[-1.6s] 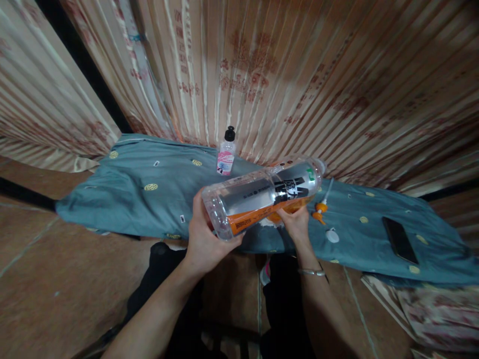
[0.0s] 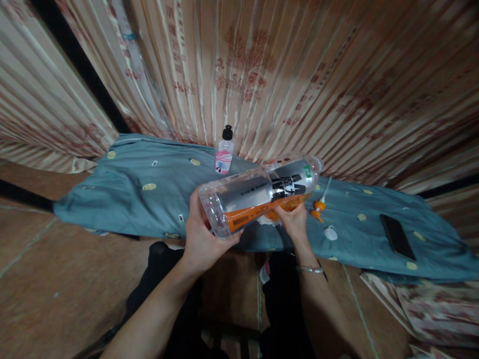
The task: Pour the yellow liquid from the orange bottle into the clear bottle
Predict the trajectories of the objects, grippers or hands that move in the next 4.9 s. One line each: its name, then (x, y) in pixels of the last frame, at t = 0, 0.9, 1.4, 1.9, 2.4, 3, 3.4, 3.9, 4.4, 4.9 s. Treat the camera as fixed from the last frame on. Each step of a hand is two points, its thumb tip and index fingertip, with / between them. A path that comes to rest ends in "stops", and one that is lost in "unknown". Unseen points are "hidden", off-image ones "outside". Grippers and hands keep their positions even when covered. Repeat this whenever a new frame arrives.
left hand: (248, 224)/(215, 188) (247, 225)/(213, 186) (246, 223)/(213, 187) (243, 225)/(211, 188) (242, 222)/(215, 187) (240, 218)/(219, 190) (240, 220)/(217, 189) (238, 219)/(214, 189) stops

